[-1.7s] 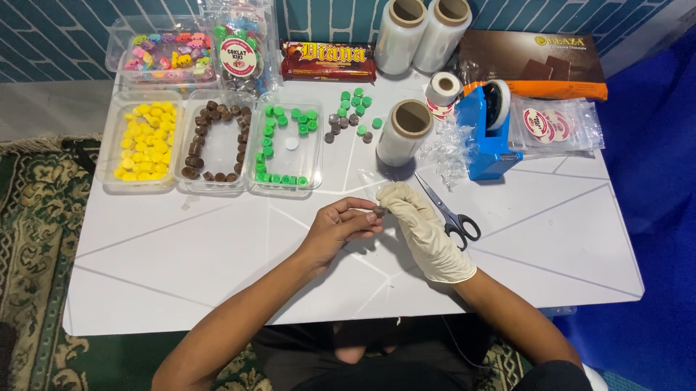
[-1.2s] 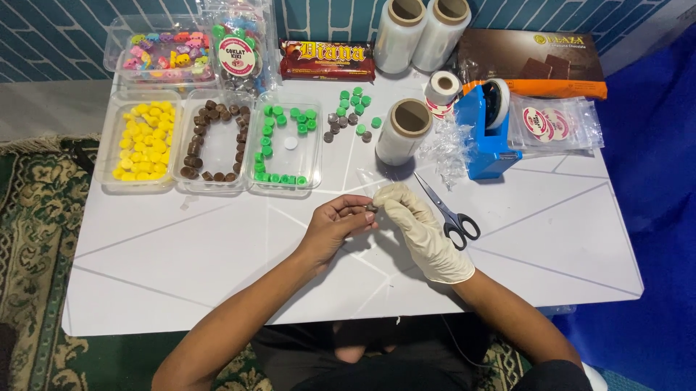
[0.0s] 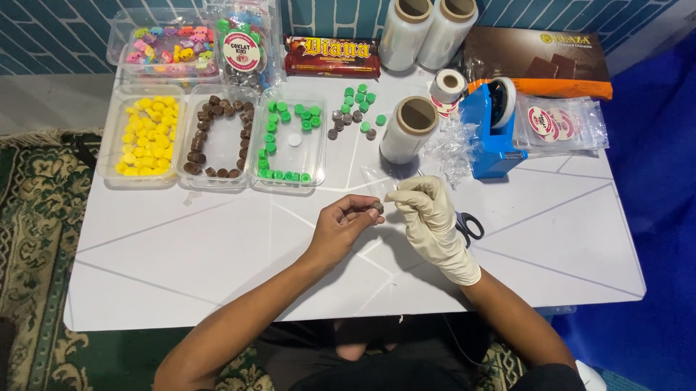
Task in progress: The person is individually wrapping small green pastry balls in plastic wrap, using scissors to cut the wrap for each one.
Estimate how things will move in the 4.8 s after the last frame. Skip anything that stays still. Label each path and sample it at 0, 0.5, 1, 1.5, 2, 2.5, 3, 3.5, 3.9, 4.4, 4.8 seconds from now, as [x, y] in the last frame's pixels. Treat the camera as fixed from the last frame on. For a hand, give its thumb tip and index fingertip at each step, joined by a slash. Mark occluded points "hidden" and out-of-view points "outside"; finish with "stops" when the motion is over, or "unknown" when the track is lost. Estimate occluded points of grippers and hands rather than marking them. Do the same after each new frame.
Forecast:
right hand: [402, 198]/[393, 195] [391, 202]/[397, 180] [395, 204]/[399, 181] [393, 200]/[393, 188] [391, 203]/[394, 190] [389, 202]/[392, 188] [387, 204]/[391, 187] [384, 208]/[391, 189] [384, 207]/[392, 189] [384, 200]/[389, 184] [405, 190]/[407, 176]

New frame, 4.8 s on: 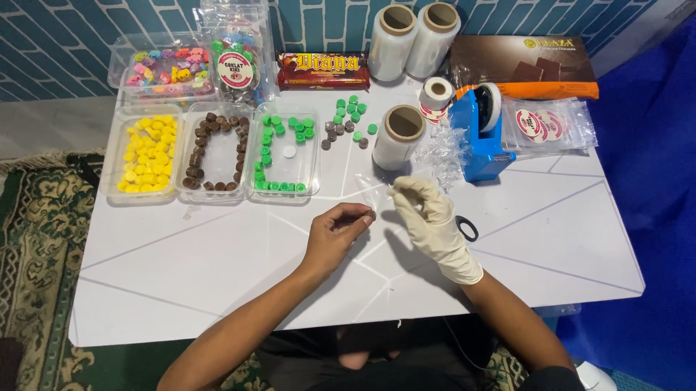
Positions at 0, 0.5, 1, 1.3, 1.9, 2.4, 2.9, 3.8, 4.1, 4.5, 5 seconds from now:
wrapped brown chocolate ball: [371, 215] [372, 215] [372, 217] [371, 217] [371, 220] [370, 217] [372, 218] [346, 201] [343, 181] [335, 145] [335, 145]
left hand: [370, 219]/[369, 209] [373, 222]/[370, 208] [372, 216]/[370, 211] [373, 219]/[369, 214] [374, 220]/[372, 213] [370, 215]/[371, 211] [371, 217]/[372, 214] [348, 207]/[343, 203] [359, 211]/[348, 195] [360, 212]/[351, 205] [360, 213]/[353, 209]
right hand: [396, 196]/[398, 182] [373, 217]/[376, 206] [376, 221]/[373, 210] [373, 223]/[375, 208] [371, 221]/[373, 210] [366, 225]/[370, 211] [377, 219]/[376, 209] [406, 198]/[405, 192] [407, 197]/[405, 193] [406, 196]/[406, 192] [391, 183]/[407, 178]

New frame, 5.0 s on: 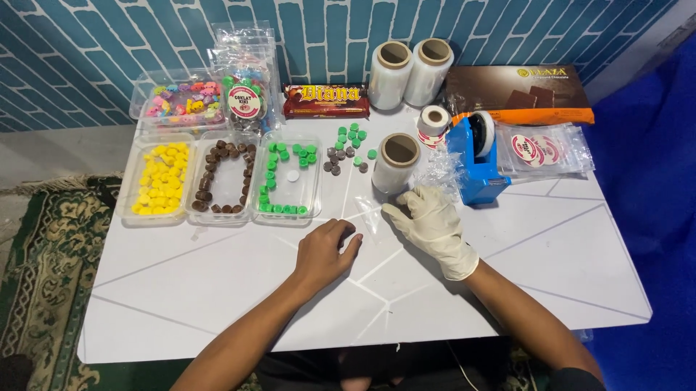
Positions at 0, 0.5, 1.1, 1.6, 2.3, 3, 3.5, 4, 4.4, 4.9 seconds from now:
small clear plastic wrap sheet: [375, 214] [376, 217] [375, 233] [375, 239] [369, 244] [377, 239] [379, 244] [382, 243] [378, 247] [375, 249]
left hand: [357, 236]/[351, 232] [354, 235]/[349, 230] [357, 231]/[354, 209] [355, 228]/[362, 229] [360, 236]/[365, 235] [361, 257]/[362, 231] [366, 249]/[365, 233] [358, 251]/[364, 235] [363, 235]/[369, 232] [358, 236]/[365, 236]
right hand: [386, 207]/[402, 202] [392, 205]/[395, 204] [387, 220]/[389, 226] [384, 225]/[383, 232] [375, 237]/[368, 236] [379, 223]/[372, 225] [384, 222]/[378, 224] [393, 217]/[384, 218] [387, 226]/[378, 229] [391, 220]/[374, 228]

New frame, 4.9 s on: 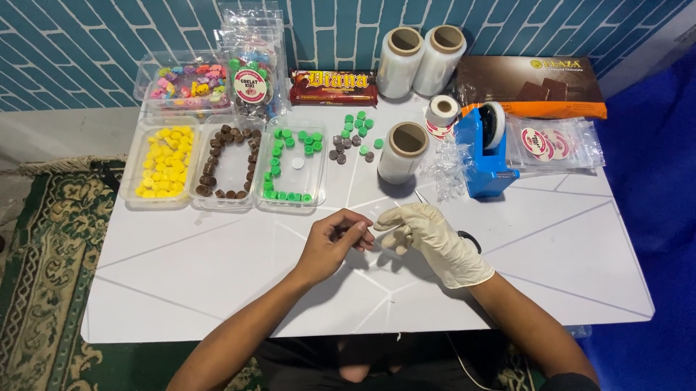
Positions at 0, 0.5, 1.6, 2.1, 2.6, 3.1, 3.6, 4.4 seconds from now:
small clear plastic wrap sheet: [380, 239] [376, 230] [390, 234] [386, 228] [387, 225] [387, 223] [389, 225] [383, 225]
green pastry ball: hidden hidden hidden hidden [350, 185] [361, 207] [384, 224] [380, 224]
left hand: [365, 225]/[371, 225] [366, 220]/[372, 221] [281, 179]/[284, 168] [275, 175]/[269, 167] [346, 199]/[344, 180] [365, 215]/[362, 203] [384, 232]/[385, 219] [382, 233]/[382, 216]
right hand: [398, 210]/[381, 217] [427, 194]/[370, 213] [389, 211]/[377, 213] [388, 213]/[376, 216] [391, 210]/[379, 214] [392, 209]/[380, 213] [392, 212]/[381, 212] [382, 221]/[376, 212]

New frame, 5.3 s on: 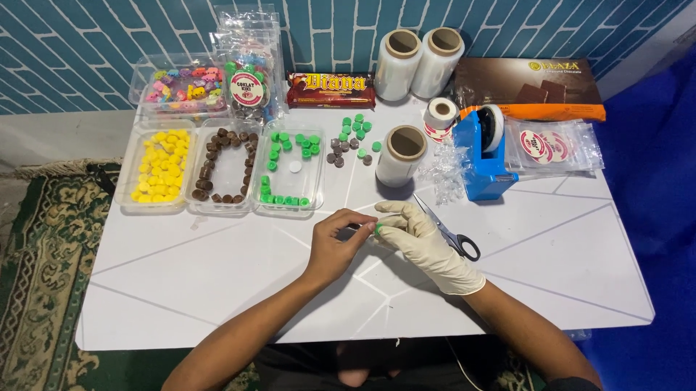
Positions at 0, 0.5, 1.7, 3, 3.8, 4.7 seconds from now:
left hand: [374, 225]/[376, 220] [389, 241]/[396, 233] [379, 233]/[380, 225] [370, 230]/[372, 226] [369, 228]/[369, 217] [371, 231]/[374, 225]

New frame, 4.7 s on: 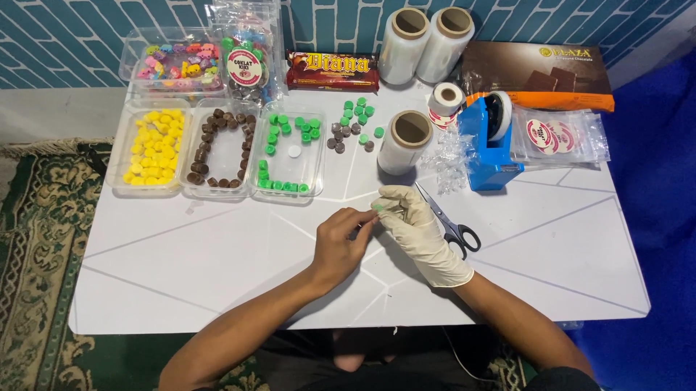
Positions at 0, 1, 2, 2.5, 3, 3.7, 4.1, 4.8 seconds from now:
small clear plastic wrap sheet: [377, 207] [371, 207] [376, 220] [375, 223] [375, 226] [369, 218] [371, 222] [375, 225]
green pastry ball: [377, 206] [374, 206] [380, 215] [378, 218] [382, 222] hidden hidden [376, 225]
left hand: [373, 220]/[376, 214] [367, 212]/[366, 204] [373, 215]/[376, 210] [374, 220]/[374, 216] [372, 227]/[372, 223] [367, 220]/[372, 235] [364, 216]/[368, 237] [368, 224]/[368, 239]
right hand: [380, 214]/[383, 190] [375, 217]/[377, 207] [385, 218]/[376, 206] [386, 219]/[377, 208] [388, 222]/[381, 209] [380, 226]/[372, 221] [376, 228]/[374, 215] [378, 230]/[374, 215]

